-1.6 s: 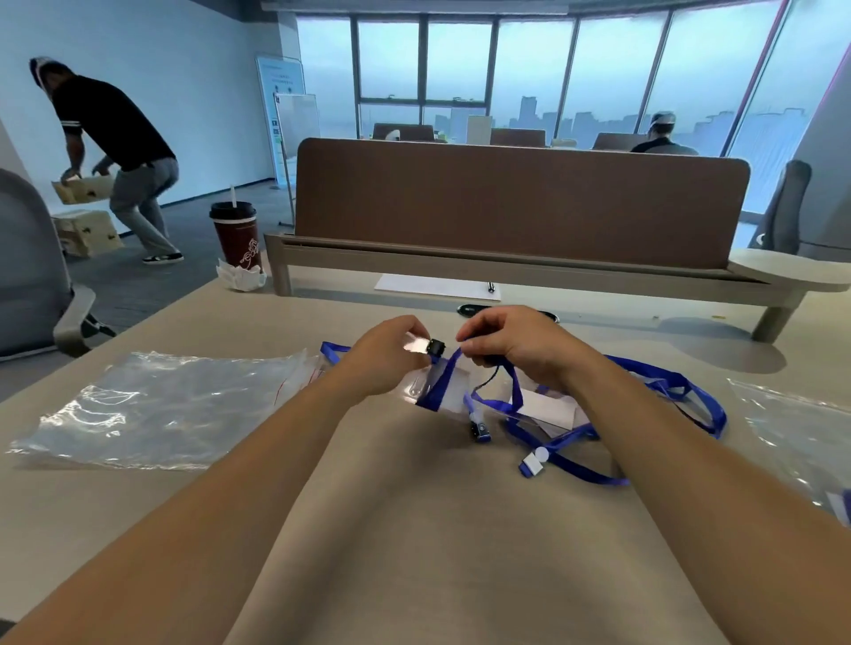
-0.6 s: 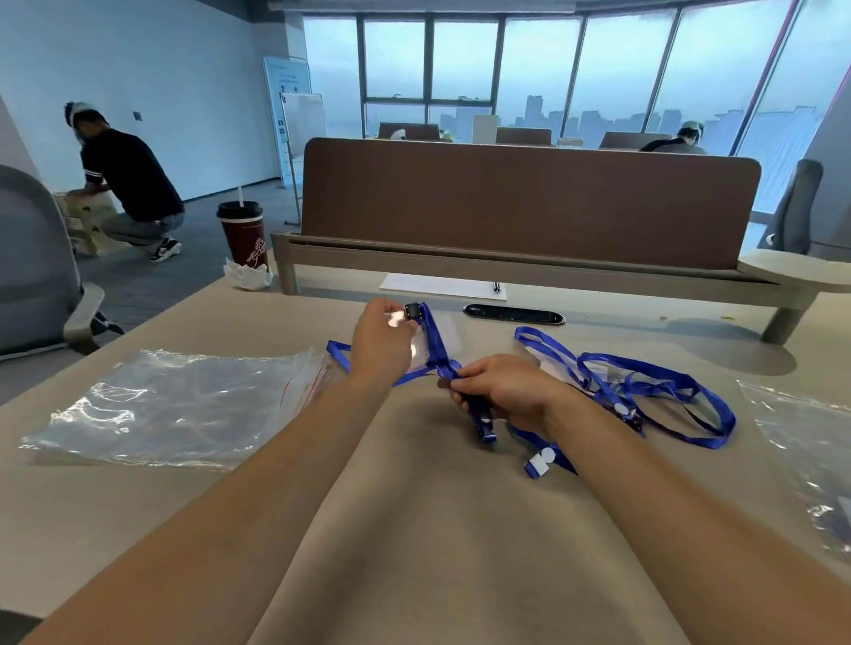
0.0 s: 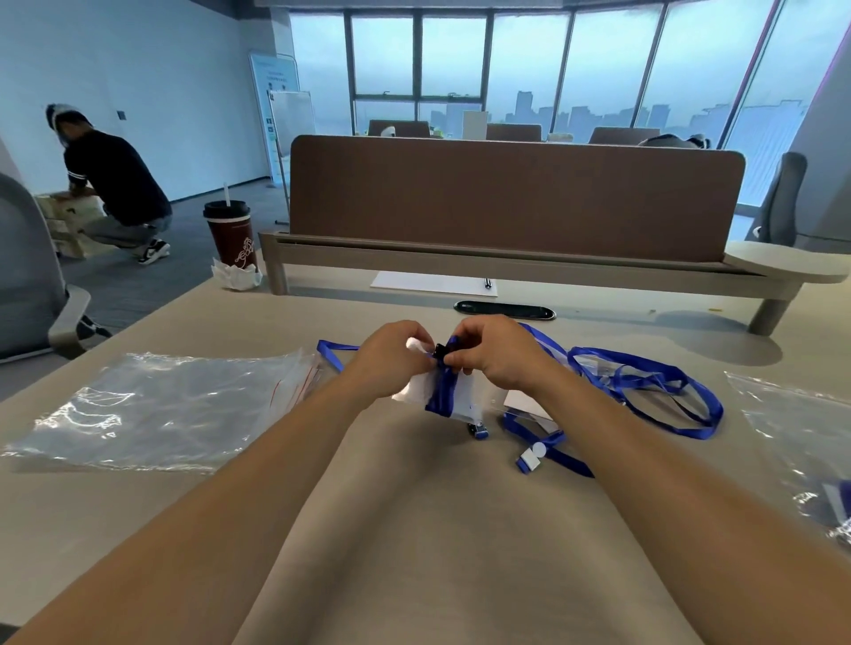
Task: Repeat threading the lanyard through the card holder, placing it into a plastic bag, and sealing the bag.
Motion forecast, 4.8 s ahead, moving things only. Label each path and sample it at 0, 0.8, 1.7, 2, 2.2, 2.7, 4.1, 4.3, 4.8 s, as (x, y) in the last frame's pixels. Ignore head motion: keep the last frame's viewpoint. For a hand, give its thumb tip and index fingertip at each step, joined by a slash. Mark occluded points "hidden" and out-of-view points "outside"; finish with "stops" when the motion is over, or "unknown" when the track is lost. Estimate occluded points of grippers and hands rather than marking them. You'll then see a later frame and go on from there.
card holder wrapped in blue lanyard: (445, 390) (451, 406) (338, 378) (328, 373) (332, 370) (343, 362) (515, 402) (507, 399) (498, 398)
clear zip bag: (170, 411) (170, 411) (170, 411) (170, 411) (170, 411) (173, 404) (400, 351) stops
left hand: (436, 356)/(430, 343) (434, 370)/(425, 356) (263, 381)/(255, 385) (288, 380)/(253, 400) (286, 385)/(258, 402) (251, 373)/(255, 385) (439, 367)/(446, 369) (445, 365)/(448, 373) (450, 369)/(454, 375)
right hand: (449, 356)/(447, 349) (449, 367)/(447, 368) (346, 350)/(349, 361) (339, 342)/(347, 359) (341, 341)/(347, 356) (351, 339)/(358, 351) (526, 376)/(527, 380) (523, 374)/(527, 376) (515, 374)/(525, 380)

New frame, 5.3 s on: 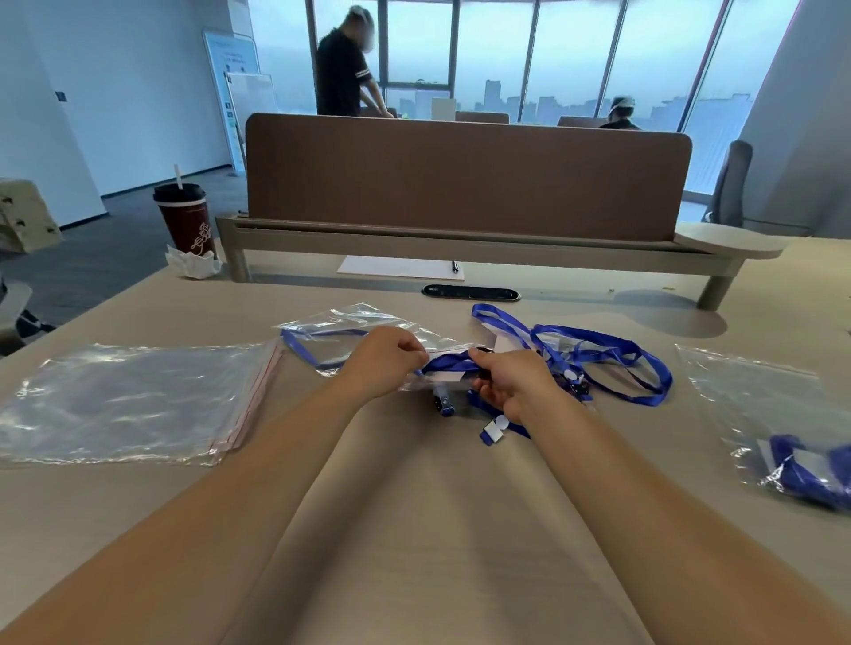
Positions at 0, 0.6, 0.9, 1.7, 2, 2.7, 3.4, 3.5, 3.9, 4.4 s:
card holder wrapped in blue lanyard: (449, 368) (451, 365) (450, 366) (446, 367) (440, 368) (422, 357) (414, 358) (416, 356) (424, 361) (419, 372)
clear zip bag: (363, 339) (371, 343) (372, 343) (390, 359) (392, 364) (401, 353) (402, 352) (405, 349) (407, 339) (411, 352)
left hand: (424, 352)/(426, 357) (428, 351)/(427, 362) (428, 350)/(432, 364) (434, 354)/(433, 360) (424, 351)/(422, 361) (376, 335)/(387, 345) (360, 323)/(359, 322) (358, 316)/(358, 318) (354, 290)/(364, 294) (351, 312)/(359, 317)
right hand: (468, 351)/(477, 363) (471, 354)/(476, 359) (467, 355)/(471, 359) (464, 358)/(468, 362) (469, 352)/(470, 356) (469, 339)/(464, 328) (472, 330)/(467, 330) (472, 320)/(468, 321) (484, 290)/(481, 289) (465, 325)/(475, 311)

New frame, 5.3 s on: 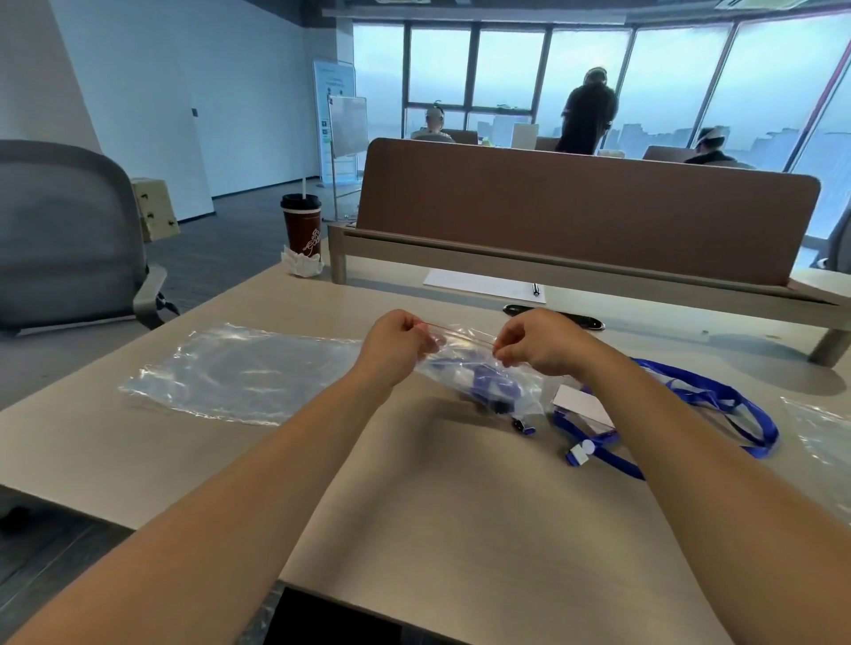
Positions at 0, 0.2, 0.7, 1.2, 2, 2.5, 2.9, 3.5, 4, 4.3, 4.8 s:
clear zip bag: (479, 371) (483, 370) (486, 375) (482, 385) (483, 387) (489, 385) (486, 386) (490, 384) (489, 385) (489, 380) (479, 377)
left hand: (423, 329)/(430, 335) (424, 325)/(431, 331) (432, 333)/(430, 337) (437, 334)/(443, 341) (438, 337)/(441, 339) (459, 336)/(442, 320) (460, 349)/(468, 344) (484, 345)/(478, 326) (471, 345)/(479, 345) (458, 341)/(469, 341) (450, 334)/(452, 336)
right hand: (495, 356)/(491, 354) (504, 349)/(502, 351) (533, 355)/(526, 355) (470, 349)/(467, 349) (452, 347)/(451, 350) (499, 360)/(495, 365) (495, 356)/(491, 356) (515, 362)/(511, 364) (518, 357)/(512, 357) (533, 352)/(531, 360) (539, 346)/(548, 357)

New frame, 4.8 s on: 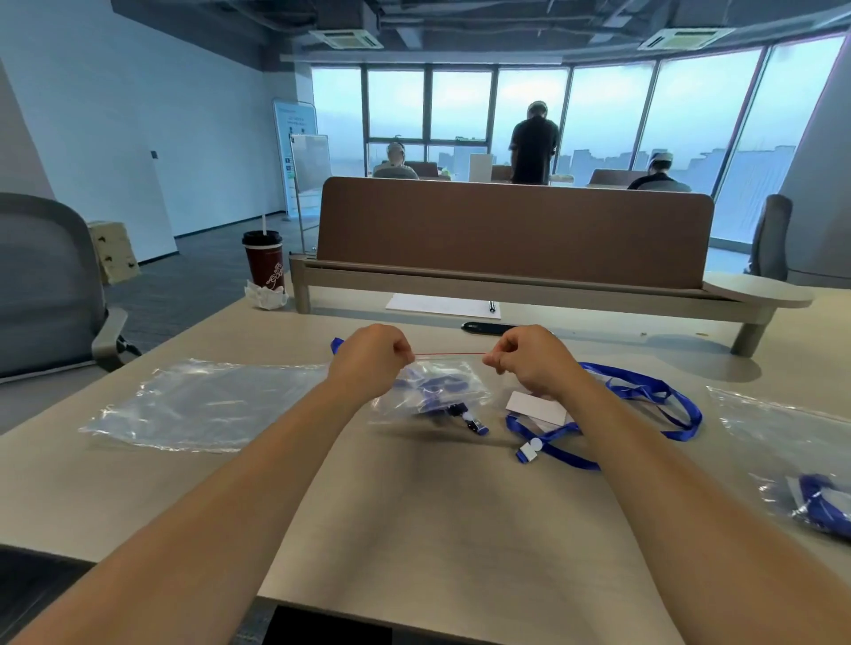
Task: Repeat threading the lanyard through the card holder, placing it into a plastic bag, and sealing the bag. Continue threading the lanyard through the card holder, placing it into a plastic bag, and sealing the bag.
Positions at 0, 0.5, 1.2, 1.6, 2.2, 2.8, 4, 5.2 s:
card holder wrapped in blue lanyard: (441, 392) (435, 393) (455, 343) (617, 389) outside outside (828, 490) (828, 490)
clear zip bag: (432, 388) (428, 383) (464, 288) (620, 317) outside (824, 459) (775, 433) (775, 433)
left hand: (404, 351)/(407, 353) (374, 351)/(373, 359) (403, 219)/(406, 216) (549, 217)/(559, 222) (820, 282)/(836, 291) (776, 375)/(748, 336) (759, 397)/(759, 397) (504, 383)/(504, 381)
right hand: (482, 355)/(491, 364) (487, 338)/(494, 348) (546, 213)/(536, 223) (753, 195)/(737, 210) outside outside (806, 402)/(796, 411) (516, 410)/(535, 396)

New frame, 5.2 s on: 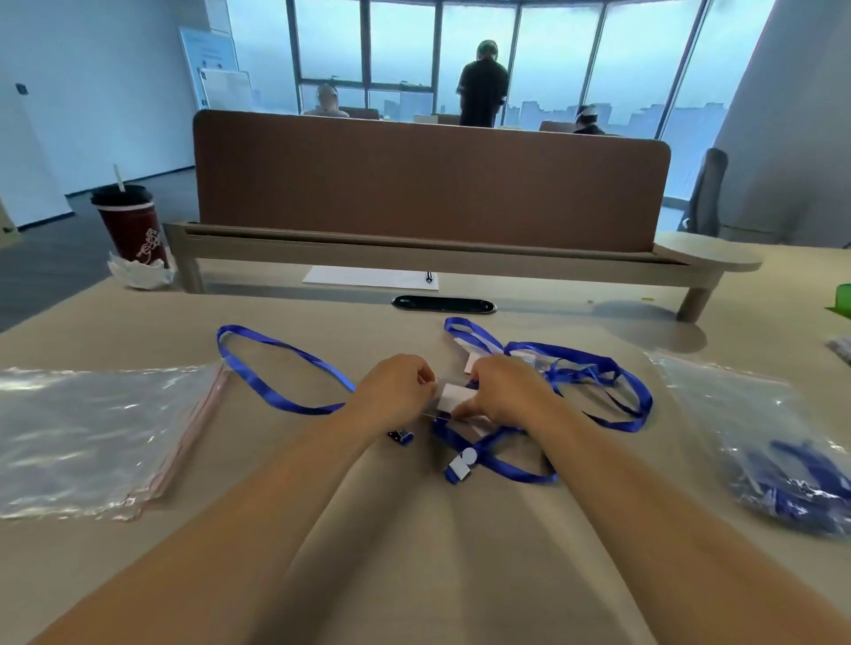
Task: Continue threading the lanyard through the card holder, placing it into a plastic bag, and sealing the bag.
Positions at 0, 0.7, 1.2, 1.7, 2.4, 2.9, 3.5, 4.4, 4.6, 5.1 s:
clear card holder with white card: (456, 399) (431, 370) (315, 355) (343, 362) (386, 373) (379, 371) (377, 361) (332, 307) (331, 304) (358, 337)
blue lanyard with clip: (299, 379) (299, 379) (299, 379) (321, 409) (336, 395) (364, 433) (348, 440) (330, 395) (334, 398) (391, 396)
left hand: (432, 379)/(434, 375) (407, 349)/(398, 351) (286, 357)/(286, 342) unknown
right hand: (449, 410)/(472, 388) (440, 339)/(430, 329) (371, 409)/(403, 404) (391, 427)/(410, 420) (382, 320)/(374, 310) (369, 321)/(367, 315) (354, 329)/(358, 336) (330, 400)/(333, 395) (345, 403)/(342, 402) (400, 354)/(395, 352)

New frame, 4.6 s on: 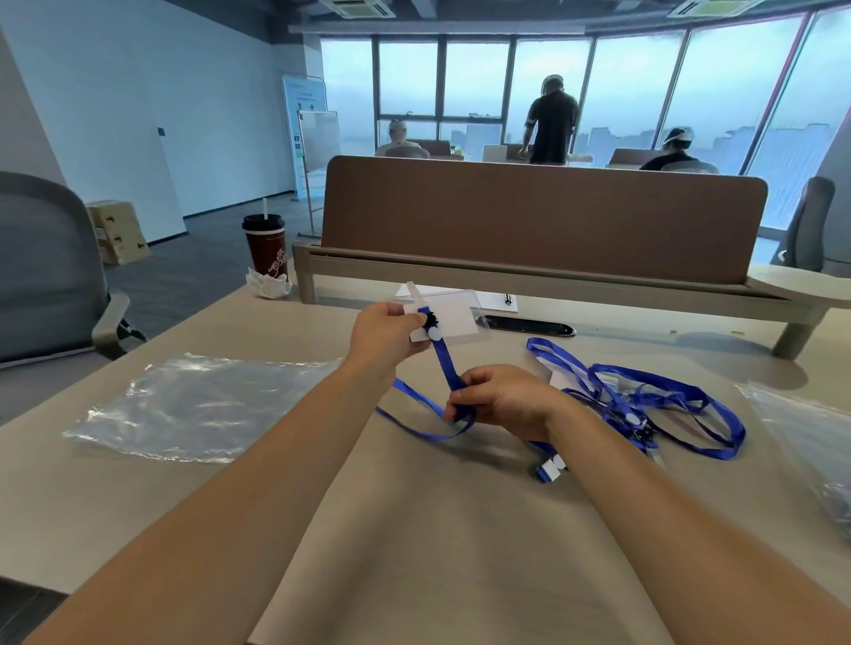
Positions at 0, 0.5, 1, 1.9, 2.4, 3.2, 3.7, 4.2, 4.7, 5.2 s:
clear card holder with white card: (447, 317) (470, 345) (461, 405) (436, 331) (457, 422) (416, 397) (365, 402) (367, 396) (377, 395) (397, 380)
blue lanyard with clip: (443, 396) (494, 399) (511, 373) (440, 376) (438, 398) (388, 386) (338, 387) (337, 379) (355, 380) (374, 366)
clear zip bag: (199, 407) (199, 407) (199, 407) (199, 407) (199, 407) (199, 407) (199, 407) (199, 407) (212, 410) (222, 394)
left hand: (423, 318)/(419, 316) (435, 336)/(441, 330) (440, 370)/(437, 351) (411, 332)/(412, 322) (434, 386)/(438, 369) (391, 370)/(390, 357) (352, 372)/(353, 352) (306, 376)/(299, 370) (306, 393)/(302, 398) (312, 362)/(317, 367)
right hand: (453, 401)/(449, 401) (501, 364)/(495, 362) (481, 337)/(483, 335) (454, 392)/(439, 404) (473, 368)/(472, 371) (411, 342)/(405, 357) (360, 361)/(356, 358) (354, 359)/(359, 361) (369, 361)/(379, 368) (390, 348)/(397, 353)

